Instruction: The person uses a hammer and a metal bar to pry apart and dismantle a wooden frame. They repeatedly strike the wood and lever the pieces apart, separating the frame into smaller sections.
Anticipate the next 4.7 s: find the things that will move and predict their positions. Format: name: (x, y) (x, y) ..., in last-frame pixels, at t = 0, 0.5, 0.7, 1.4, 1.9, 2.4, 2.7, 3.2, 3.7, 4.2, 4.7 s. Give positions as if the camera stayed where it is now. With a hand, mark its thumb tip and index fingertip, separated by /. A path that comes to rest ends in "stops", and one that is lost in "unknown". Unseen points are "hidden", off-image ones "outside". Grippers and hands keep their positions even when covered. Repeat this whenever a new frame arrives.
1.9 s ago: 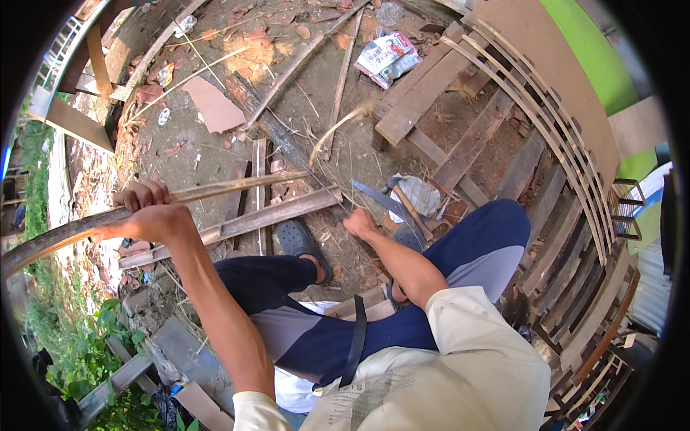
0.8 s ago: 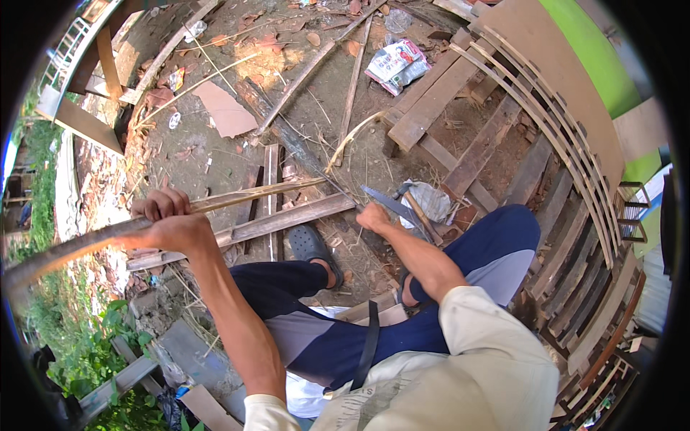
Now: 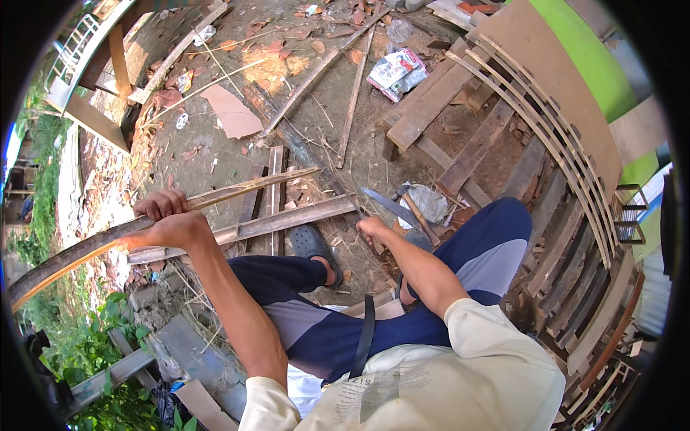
long split bamboo strip: (134, 226) (138, 231) (131, 244) (118, 268) (147, 243) (154, 263) (151, 249) (153, 243) (159, 255) (161, 244) (160, 235)
machete: (357, 208) (370, 204) (362, 217) (310, 166) (371, 199) (264, 210) (258, 213) (243, 213) (266, 210) (243, 210) (296, 195)
wide grooved wooden plank: (247, 230) (247, 230) (240, 234) (200, 201) (213, 192) stops
left hand: (120, 251)/(157, 216) (131, 254)/(166, 220) (123, 263)/(154, 229) (113, 301)/(128, 249) (140, 268)/(171, 230) (150, 290)/(182, 246) (143, 275)/(177, 237) (142, 270)/(177, 232) (152, 276)/(185, 236) (154, 272)/(190, 231) (148, 258)/(184, 218)
right hand: (359, 225)/(362, 232) (370, 221)/(371, 226) (355, 241)/(356, 245) (318, 197)/(321, 201) (370, 214)/(385, 221) (305, 261)/(317, 250) (302, 264)/(313, 259) (300, 261)/(307, 260) (305, 262)/(313, 261) (305, 259)/(312, 254) (321, 240)/(327, 237)

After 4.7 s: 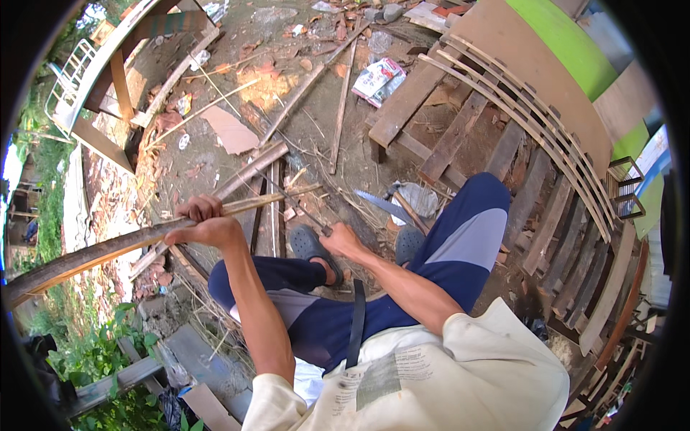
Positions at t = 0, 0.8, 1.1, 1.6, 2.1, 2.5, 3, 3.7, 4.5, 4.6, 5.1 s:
long split bamboo strip: (168, 227) (168, 220) (164, 209) (159, 213) (161, 198) (163, 173) (158, 153) (155, 175) (148, 191) (147, 200) (148, 191)
machete: (289, 198) (324, 209) (264, 195) (235, 206) (256, 196) (262, 186) (261, 182) (333, 209) (310, 207) (310, 197) (307, 199)
left hand: (158, 245)/(189, 215) (161, 242)/(193, 213) (157, 228)/(190, 201) (147, 232)/(180, 206) (150, 215)/(184, 192) (150, 190)/(184, 173) (140, 165)/(177, 155) (132, 187)/(169, 174) (125, 210)/(162, 189) (128, 216)/(164, 193) (127, 207)/(163, 187)
right hand: (315, 237)/(321, 236) (329, 233)/(335, 233) (305, 241)/(309, 238) (294, 240)/(300, 239) (304, 232)/(311, 232) (304, 230)/(308, 226) (303, 225)/(306, 224) (340, 226)/(347, 227) (317, 230)/(323, 231) (328, 232)/(334, 233) (321, 231)/(327, 232)

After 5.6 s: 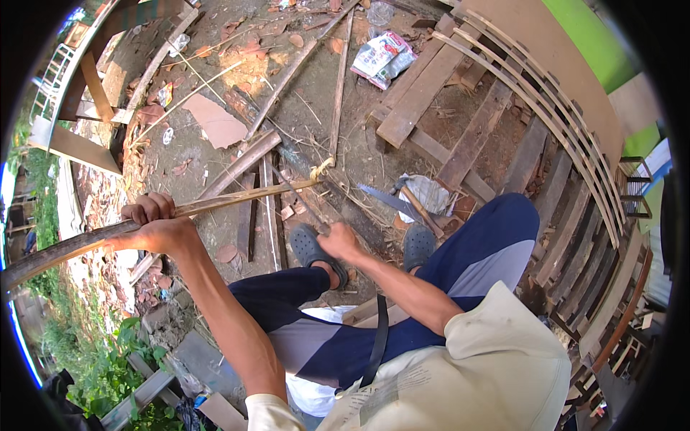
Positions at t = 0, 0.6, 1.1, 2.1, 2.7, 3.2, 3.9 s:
long split bamboo strip: (122, 227) (125, 226) (125, 227) (111, 230) (128, 195) (130, 197) (129, 231)
machete: (299, 200) (256, 187) (257, 190) (334, 206) stops
left hand: (103, 255)/(141, 219) (101, 255)/(140, 218) (103, 251)/(141, 216) (89, 258)/(132, 219) (104, 220)/(144, 181) (105, 218)/(144, 189) (109, 250)/(145, 216)
right hand: (320, 235)/(328, 236) (302, 228)/(308, 226) (307, 229)/(312, 223) (340, 226)/(352, 222) (342, 212)/(353, 223) (348, 226)/(355, 225) (348, 236)/(353, 234)

